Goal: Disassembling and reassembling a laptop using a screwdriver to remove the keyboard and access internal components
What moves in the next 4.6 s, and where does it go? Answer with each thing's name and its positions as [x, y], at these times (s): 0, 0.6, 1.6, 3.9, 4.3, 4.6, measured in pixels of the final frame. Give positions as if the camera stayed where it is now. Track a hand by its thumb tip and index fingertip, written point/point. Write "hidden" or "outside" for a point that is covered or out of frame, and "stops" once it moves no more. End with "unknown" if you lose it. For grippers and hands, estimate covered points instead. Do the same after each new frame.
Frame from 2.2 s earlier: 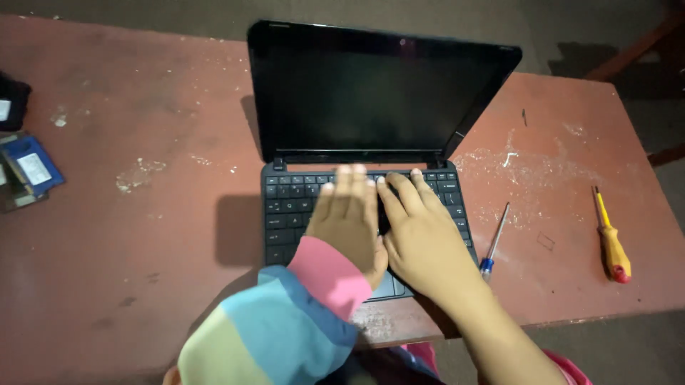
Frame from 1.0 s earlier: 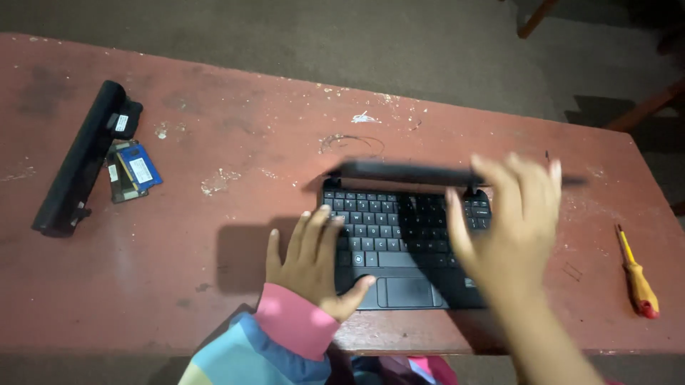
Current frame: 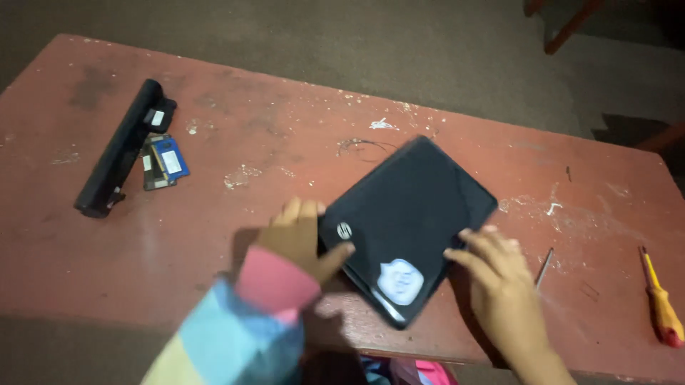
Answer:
black HP laptop: [407, 229] [419, 211] [418, 197] stops
black laptop battery: [123, 148] [126, 138] [114, 137] stops
yellow screwdriver with red cap: [660, 301] hidden hidden hidden [659, 285] [663, 265]
left hand: [350, 248]/[324, 215] [114, 189]/[118, 160] [209, 169]/[164, 136] [283, 211]/[283, 216] [321, 213]/[328, 212] [392, 257]/[397, 254]
right hand: [481, 270]/[451, 253] [417, 309]/[409, 268] [432, 292]/[419, 257] [567, 298]/[545, 278] [639, 288]/[657, 274] [638, 315]/[663, 292]

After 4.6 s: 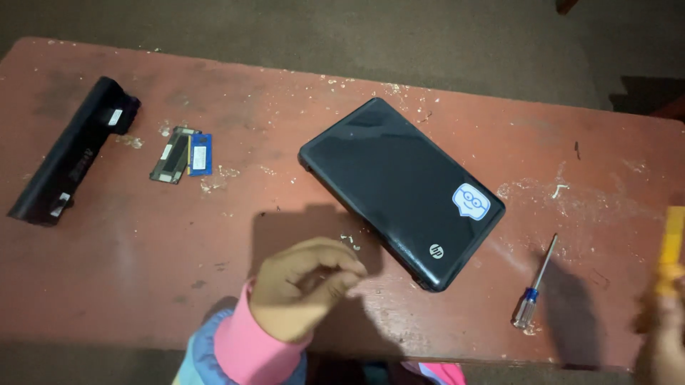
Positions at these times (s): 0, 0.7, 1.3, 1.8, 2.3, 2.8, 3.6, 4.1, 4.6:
black HP laptop: [402, 190] [402, 190] [402, 190] [402, 190] [402, 190] [406, 197] [472, 252] [467, 251] [468, 248]
yellow screwdriver with red cap: [670, 262] [525, 384] [534, 378] [542, 358] [518, 377] [544, 329] [612, 309] [656, 296] [631, 283]
tiny black screw: hidden [374, 355] [374, 355] [374, 361] [383, 340] [424, 303] [472, 274] [499, 258] [492, 258]
left hand: [357, 277]/[362, 272] [370, 351]/[349, 329] [376, 356]/[354, 339] [379, 363]/[355, 354] [386, 342]/[375, 335] [327, 207]/[348, 162] [399, 251]/[346, 253] [395, 250]/[348, 261] [398, 246]/[349, 258]
right hand: [644, 314]/[671, 289] outside/[627, 381] outside/[639, 382] [629, 340]/[560, 336] outside [621, 360]/[643, 338] unknown

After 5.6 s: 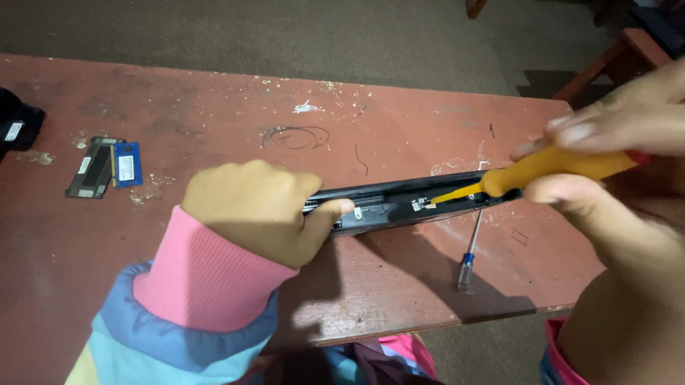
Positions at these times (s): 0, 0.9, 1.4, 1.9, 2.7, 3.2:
black HP laptop: [407, 204] [407, 200] [398, 195] [401, 190] [403, 195] [403, 198]
yellow screwdriver with red cap: [524, 174] [517, 154] [518, 144] [509, 125] [499, 129] [500, 130]
tiny black screw: [422, 202] [425, 196] [434, 188] [427, 180] [421, 186] [421, 188]
left hand: [341, 204]/[288, 217] [347, 199]/[292, 205] [356, 230]/[308, 184] [353, 215]/[304, 181] [353, 220]/[303, 185] [354, 221]/[307, 188]
right hand: [549, 191]/[583, 127] [536, 146]/[573, 92] [501, 128]/[542, 96] [552, 110]/[547, 44] [563, 90]/[529, 39] [576, 92]/[539, 41]

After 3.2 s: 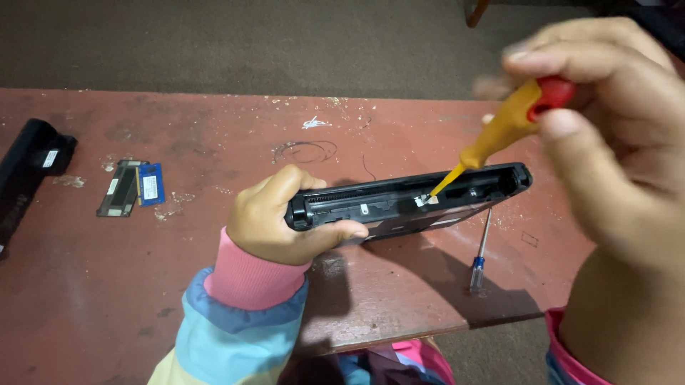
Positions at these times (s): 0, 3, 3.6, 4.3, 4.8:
black HP laptop: [409, 206] [371, 217] stops
yellow screwdriver with red cap: [491, 142] hidden [520, 346] stops
left hand: [363, 230]/[319, 201] [333, 287]/[343, 294] [361, 333]/[373, 331] [374, 326]/[380, 335] [380, 336]/[366, 344]

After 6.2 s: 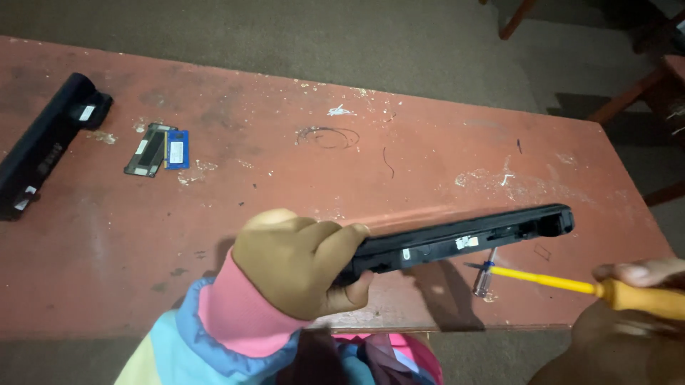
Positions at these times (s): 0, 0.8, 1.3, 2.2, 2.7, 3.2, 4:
black HP laptop: [444, 243] [453, 218] [450, 214] [451, 206] [453, 203] stops
yellow screwdriver with red cap: [605, 291] [537, 237] [519, 220] [498, 176] [490, 171] [486, 160] [487, 166]
tiny black screw: [467, 264] [420, 235] [410, 222] [402, 213] [398, 212] stops
left hand: [362, 261]/[357, 231] [393, 241]/[334, 225] [392, 237]/[334, 221] [387, 231]/[333, 211] stops
right hand: [673, 292]/[629, 285] [629, 262]/[598, 217] [588, 243]/[568, 201] [520, 167]/[548, 134] [516, 168]/[523, 106] [547, 135]/[529, 88] [532, 160]/[532, 106]

